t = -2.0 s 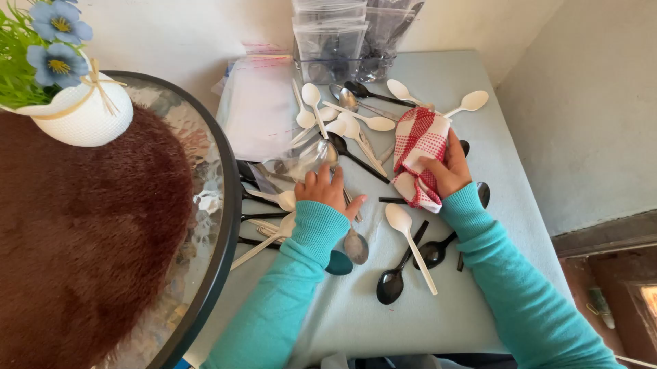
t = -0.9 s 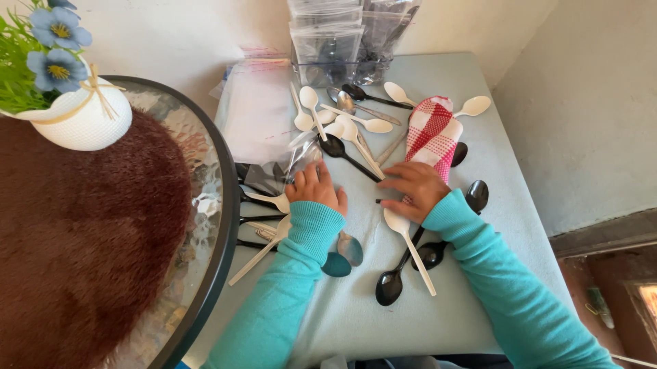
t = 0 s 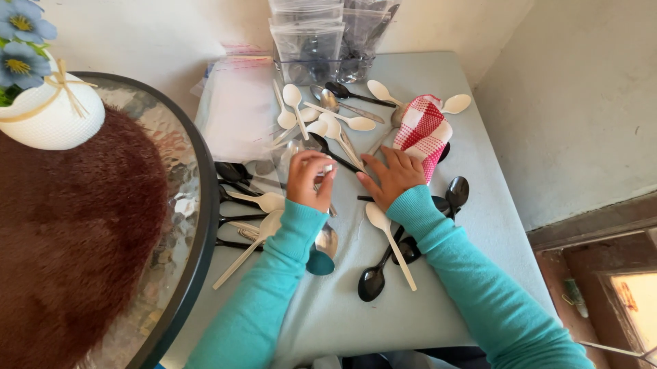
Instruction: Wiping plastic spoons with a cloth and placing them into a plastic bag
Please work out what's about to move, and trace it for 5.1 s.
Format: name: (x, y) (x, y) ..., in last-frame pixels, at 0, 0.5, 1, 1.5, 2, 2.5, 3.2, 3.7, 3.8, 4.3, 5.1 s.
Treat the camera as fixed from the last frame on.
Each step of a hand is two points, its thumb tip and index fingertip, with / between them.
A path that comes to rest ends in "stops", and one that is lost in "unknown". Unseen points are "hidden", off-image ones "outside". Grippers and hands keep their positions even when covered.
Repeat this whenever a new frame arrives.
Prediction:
metal spoon: (323, 220) (317, 195) (317, 190) (299, 146) (309, 128) (323, 167) stops
metal spoon: (312, 260) (312, 260) (312, 260) (312, 260) (312, 260) (312, 260) (312, 260) (312, 260) (295, 257) (359, 183) (321, 157)
small clear plastic bag: (293, 159) (297, 152) (302, 160) (293, 174) (277, 174) (277, 174) (259, 174) (260, 183) stops
left hand: (332, 169)/(333, 161) (307, 158)/(283, 140) (291, 152)/(285, 145) (273, 157)/(270, 155) (318, 171)/(315, 154) (345, 196)/(350, 171) (309, 190)/(306, 183) (336, 215)/(331, 200) (336, 212)/(331, 202) (345, 207)/(340, 195) (325, 172)/(323, 175)
right hand: (360, 176)/(364, 157) (380, 173)/(379, 164) (386, 170)/(379, 160) (364, 185)/(362, 162) (364, 184)/(362, 164) (392, 173)/(388, 153) (383, 178)/(379, 159) (325, 298)/(307, 269) (321, 278)/(311, 274) (397, 170)/(389, 171) (462, 160)/(463, 159)

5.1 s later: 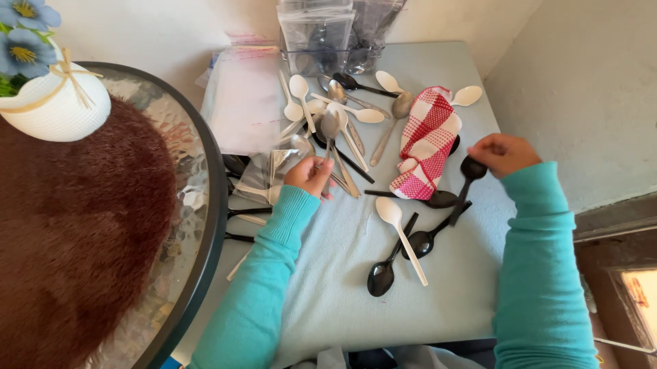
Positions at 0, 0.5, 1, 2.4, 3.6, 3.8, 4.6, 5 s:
red and white checked cloth: (426, 142) (426, 142) (425, 136) (399, 185) (404, 175) (406, 174) (399, 178) (399, 178)
black plastic spoon: (466, 187) (376, 198) stops
small clear plastic bag: (267, 173) (267, 173) (267, 173) (267, 173) (282, 176) stops
left hand: (331, 163)/(329, 166) (323, 167)/(325, 164) (314, 219)/(308, 206) (370, 218)/(377, 201) (357, 192)/(331, 159) (354, 193)/(328, 163) (344, 187)/(324, 163) (329, 184)/(330, 165)
right hand: (472, 151)/(473, 150) (420, 156)/(417, 139) (414, 164)/(435, 130) (413, 175)/(407, 165) (425, 166)/(404, 147) (429, 163)/(414, 138) (399, 260)/(408, 237) (361, 106)/(362, 101)

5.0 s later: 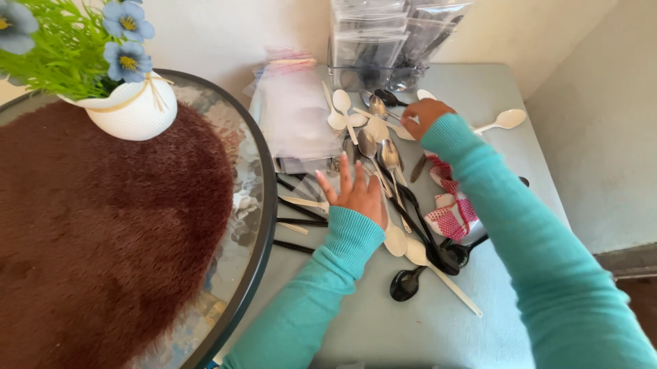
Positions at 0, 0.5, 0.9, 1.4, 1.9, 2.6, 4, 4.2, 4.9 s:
red and white checked cloth: (450, 201) (450, 201) (450, 201) (450, 201) (450, 201) (570, 146) (464, 162) (445, 177) (450, 177)
pair of metal spoons: (384, 111) (373, 104) (404, 104) (424, 106) (393, 154) (422, 180) (438, 196) (438, 194) (441, 190)
white plastic spoon: (392, 126) (403, 135) (411, 142) (418, 170) (418, 170) hidden hidden hidden hidden
left hand: (373, 195)/(373, 177) (391, 202)/(389, 194) (395, 195)/(392, 188) (396, 176)/(391, 154) (401, 177)/(412, 177) (422, 203)/(434, 202) (432, 216)/(432, 228) (432, 217)/(430, 230) (432, 208)/(434, 226)
right hand: (403, 121)/(403, 117) (368, 116)/(380, 107) (395, 90)/(405, 92) (424, 74)/(424, 83) (422, 141)/(424, 136) (581, 150)/(585, 152) (463, 179)/(504, 147) (443, 189)/(449, 184) (450, 181)/(453, 183)

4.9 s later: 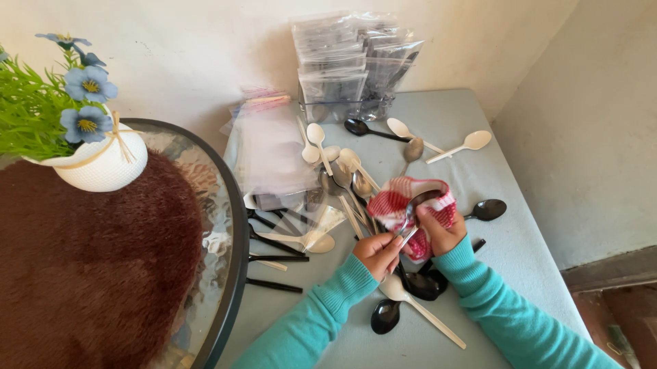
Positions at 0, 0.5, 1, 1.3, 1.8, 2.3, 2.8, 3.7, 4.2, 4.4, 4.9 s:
red and white checked cloth: (411, 208) (423, 209) (425, 207) (416, 214) (429, 204) (425, 201) (431, 199) (401, 212) (397, 212) (408, 210) (410, 208)
pair of metal spoons: (409, 218) (407, 218) (409, 219) (406, 219) (408, 224) (405, 222) (400, 221) (379, 229) (373, 224) (378, 223) (382, 222)
left hand: (401, 237)/(406, 255) (401, 235)/(409, 253) (401, 236)/(408, 256) (401, 235)/(404, 260) (400, 236)/(393, 257) (398, 238)/(383, 256) (393, 233)/(393, 254) (386, 229)/(382, 249) (381, 225)/(385, 243) (384, 225)/(383, 246) (389, 227)/(384, 249)
right hand: (418, 209)/(421, 210) (434, 197)/(434, 201) (434, 196)/(435, 202) (424, 206)/(424, 208) (444, 198)/(444, 197) (444, 198)/(440, 190) (441, 188)/(442, 183) (405, 217)/(396, 212) (394, 231)/(393, 204) (398, 228)/(410, 189) (400, 226)/(413, 187)

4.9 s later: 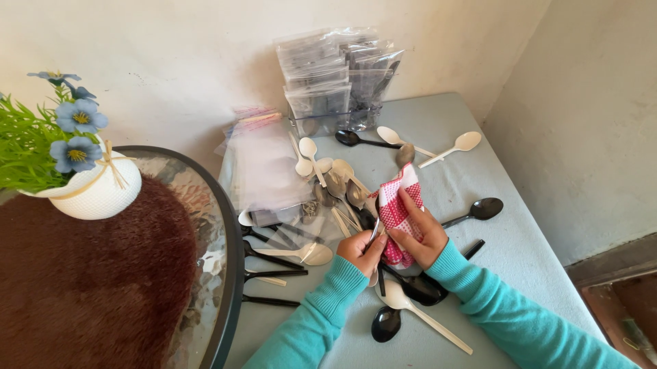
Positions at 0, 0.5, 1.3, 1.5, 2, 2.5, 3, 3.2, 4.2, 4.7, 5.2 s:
pair of metal spoons: (375, 230) (378, 225) (401, 232) stops
left hand: (382, 234)/(379, 257) (385, 237)/(382, 259) (393, 246)/(377, 265) stops
right hand: (394, 233)/(403, 192) (393, 234)/(403, 194) (416, 213)/(410, 209) (409, 217)/(407, 209) (402, 222)/(405, 214) (401, 222)/(404, 214) (406, 215)/(407, 214) (418, 207)/(415, 208) (420, 208)/(412, 214) (410, 211)/(407, 216) (415, 207)/(409, 216)

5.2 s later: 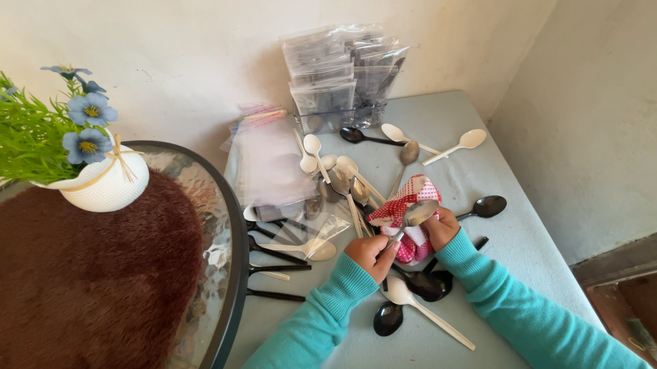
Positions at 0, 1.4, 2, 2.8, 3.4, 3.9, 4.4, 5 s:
right hand: (419, 204)/(413, 214) (417, 209)/(412, 217) (416, 209)/(411, 215) (407, 221)/(408, 218) (411, 220)/(409, 217) (406, 219)/(407, 219) (408, 216)/(407, 215) (402, 224)/(403, 218)

